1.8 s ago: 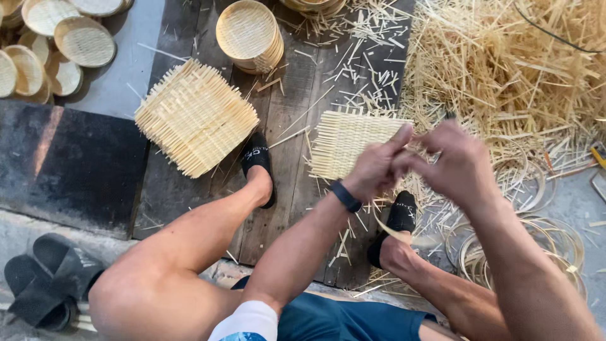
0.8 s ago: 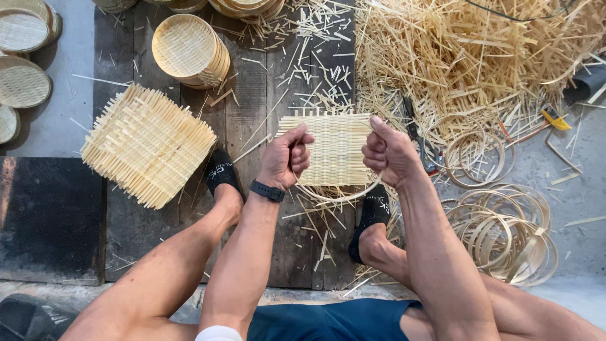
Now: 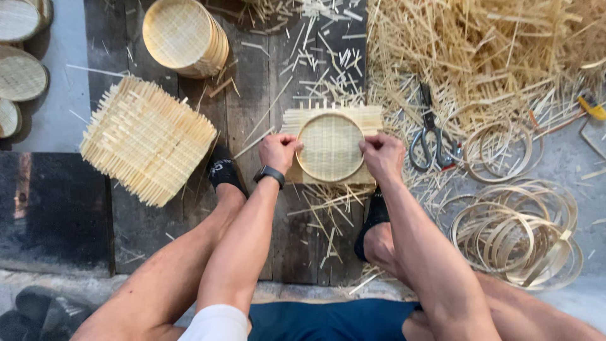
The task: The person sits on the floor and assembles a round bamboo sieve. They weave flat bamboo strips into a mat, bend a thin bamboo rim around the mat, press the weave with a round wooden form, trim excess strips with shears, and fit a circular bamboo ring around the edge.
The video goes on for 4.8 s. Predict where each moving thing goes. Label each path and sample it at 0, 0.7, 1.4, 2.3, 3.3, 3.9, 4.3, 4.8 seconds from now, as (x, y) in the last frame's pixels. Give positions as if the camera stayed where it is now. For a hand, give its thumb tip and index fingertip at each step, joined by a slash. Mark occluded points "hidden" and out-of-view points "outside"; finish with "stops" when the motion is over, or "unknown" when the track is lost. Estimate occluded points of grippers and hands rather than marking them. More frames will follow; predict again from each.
woven bamboo mat: (331, 145) (331, 145) (345, 138) (334, 151) (333, 154) (339, 146) stops
large metal shears: (430, 131) (430, 131) (430, 131) (430, 131) (430, 131) (426, 152) (412, 168) (391, 164)
left hand: (302, 141)/(298, 136) (303, 141)/(297, 138) (336, 110)/(335, 109) (336, 113)/(338, 114) (323, 192)/(332, 181) (355, 166)/(341, 131) (356, 168)/(330, 130) (357, 172)/(332, 129)
right hand: (362, 142)/(367, 138) (360, 143)/(366, 138) (312, 181)/(318, 140) (330, 145)/(343, 123) (436, 160)/(441, 157) (415, 171)/(414, 161) (388, 179)/(389, 189) (387, 178)/(414, 168)

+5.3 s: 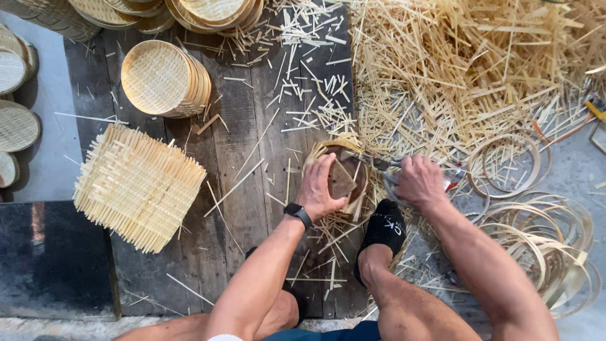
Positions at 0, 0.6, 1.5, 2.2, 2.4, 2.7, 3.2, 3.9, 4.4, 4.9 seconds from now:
woven bamboo mat: (335, 174) (331, 176) (328, 183) (329, 184) (325, 184) stops
thin bamboo ring: (335, 176) (331, 178) (328, 184) (329, 186) (325, 187) stops
round wooden form: (337, 177) (331, 179) (332, 186) (332, 187) (327, 188) stops
large metal shears: (387, 167) (387, 168) (378, 167) (375, 170) (379, 171) (374, 170) (376, 171) (364, 165) (368, 166) (414, 135)
left hand: (344, 198)/(331, 153) (347, 193)/(313, 156) (327, 206)/(341, 169) (338, 206)/(325, 162) (328, 211)/(330, 166) (328, 211)/(328, 161) (327, 203)/(321, 162) (309, 206)/(339, 176) (330, 207)/(338, 176) (306, 148)/(304, 157)
right hand: (395, 175)/(411, 169) (391, 173)/(408, 162) (386, 181)/(402, 159) (387, 178)/(395, 162) (391, 179)/(401, 164) (385, 178)/(394, 168) (391, 177)/(397, 165) (375, 177)/(391, 160) (378, 178)/(394, 162) (391, 169)/(404, 152)

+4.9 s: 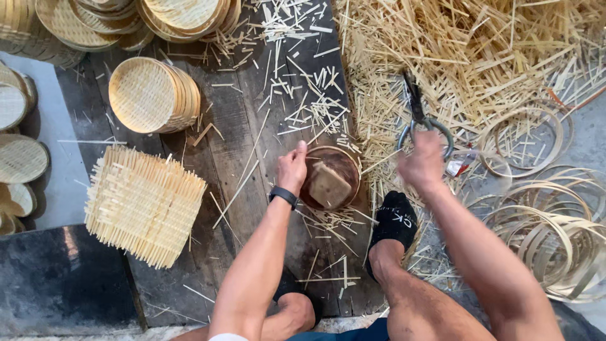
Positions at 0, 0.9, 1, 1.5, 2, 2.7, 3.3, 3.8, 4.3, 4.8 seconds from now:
woven bamboo mat: (329, 178) (339, 182) (339, 181) (340, 176) (338, 173) (312, 171) (299, 163) (147, 72) (146, 76) (137, 81)
thin bamboo ring: (329, 178) (339, 182) (339, 181) (340, 176) (338, 173) (312, 171) (299, 163) (147, 72) (146, 76) (137, 81)
round wooden form: (330, 180) (339, 184) (339, 183) (339, 175) (338, 172) (372, 178) (373, 192) (376, 190) (375, 188) (344, 165)
left hand: (306, 142)/(306, 152) (313, 178)/(311, 173) (313, 176)/(310, 171) (326, 189)/(327, 185) (332, 191)/(324, 181) (282, 148)/(294, 151) (339, 168)/(323, 156) (197, 107)/(186, 89) (181, 98)/(186, 95) (321, 151)/(324, 150)
right hand: (398, 153)/(411, 134) (363, 179)/(362, 178) (363, 176)/(364, 176) (358, 182)/(355, 187) (359, 184)/(354, 185) (395, 174)/(376, 169) (388, 186)/(378, 175) (391, 183)/(377, 172) (392, 186)/(371, 175) (374, 152)/(354, 144)

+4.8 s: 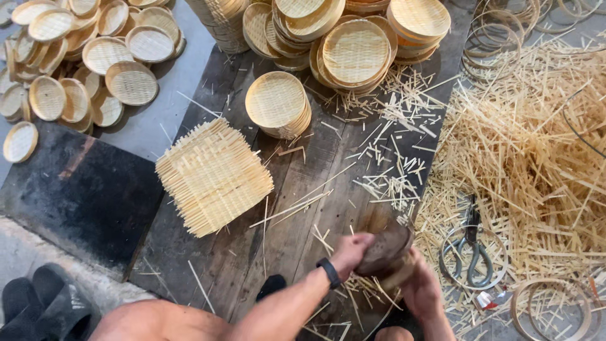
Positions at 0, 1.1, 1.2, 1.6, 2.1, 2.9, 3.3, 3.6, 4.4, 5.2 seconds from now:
round wooden form: (387, 256) (372, 250) hidden hidden hidden hidden hidden hidden hidden hidden
woven bamboo mat: (214, 176) (337, 202) (367, 241) (369, 249) (365, 254) (372, 249) stops
thin bamboo ring: (472, 258) (472, 258) (472, 258) (472, 258) (474, 269) outside outside outside (375, 287) (377, 261)
left hand: (373, 233)/(374, 232) (336, 243)/(344, 224) (362, 283)/(380, 272) (341, 238)/(333, 223) (337, 243)/(327, 226) (426, 295)/(440, 293) (380, 253)/(366, 308) (358, 231)/(357, 268) (359, 224)/(346, 240) (342, 211)/(347, 225)
right hand: (422, 261)/(404, 243) (430, 266)/(407, 257) (409, 258)/(403, 255) (400, 266)/(402, 257) (440, 276)/(449, 275) outside (382, 337)/(390, 334) (380, 287)/(393, 273) (435, 252)/(432, 284) (433, 253)/(423, 254)

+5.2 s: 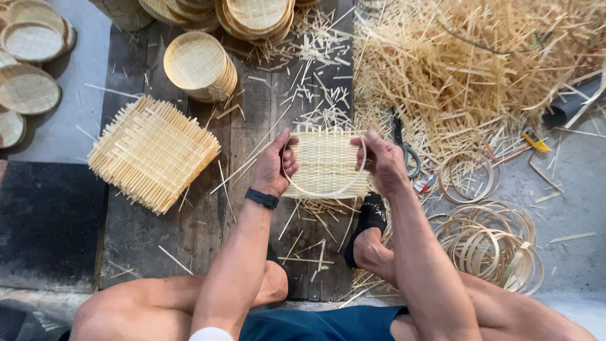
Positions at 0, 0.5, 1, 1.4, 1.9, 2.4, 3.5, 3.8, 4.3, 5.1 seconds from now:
left hand: (285, 131)/(293, 143) (299, 158)/(295, 152) (297, 163)/(292, 160) (297, 163)/(293, 160) (298, 164)/(294, 162) (323, 145)/(322, 137) (323, 138)/(320, 142) (326, 135)/(319, 140) (329, 149)/(324, 132) (322, 187)/(340, 156)
right hand: (364, 140)/(358, 145) (350, 161)/(353, 155) (349, 163)/(352, 160) (348, 163)/(351, 158) (350, 164)/(354, 158) (310, 204)/(311, 168) (329, 139)/(330, 148) (331, 132)/(331, 148) (378, 122)/(382, 141) (388, 174)/(405, 159)

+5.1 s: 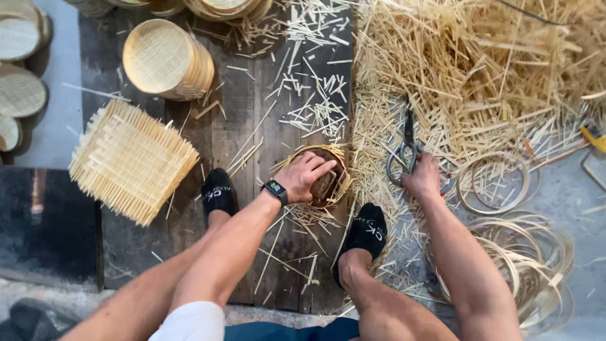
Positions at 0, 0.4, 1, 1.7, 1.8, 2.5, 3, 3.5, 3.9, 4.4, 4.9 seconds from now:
round wooden form: (320, 175) (312, 166) (312, 166) (310, 168) (314, 172) (311, 172) (319, 176) stops
large metal shears: (408, 147) (399, 184) (367, 194) (353, 185) (370, 174) (370, 185) (376, 176) (369, 171) stops
woven bamboo mat: (317, 176) (311, 166) (311, 166) (310, 167) (312, 171) (311, 171) (318, 175) stops
left hand: (317, 192)/(336, 158) (327, 173)/(309, 146) (330, 175)/(309, 147) (327, 188)/(303, 153) (320, 194)/(311, 155) (324, 194)/(298, 154) (325, 197)/(315, 156) (311, 198)/(324, 164) (330, 195)/(299, 160) (319, 202)/(318, 163) (325, 194)/(308, 159)
right hand: (398, 174)/(420, 154) (385, 200)/(390, 208) (346, 199)/(350, 211) (346, 198)/(354, 216) (355, 191)/(363, 211) (365, 198)/(388, 198) (386, 184)/(398, 175) (377, 185)/(395, 168) (381, 181)/(397, 168) (376, 185)/(392, 165) (375, 184)/(389, 167)

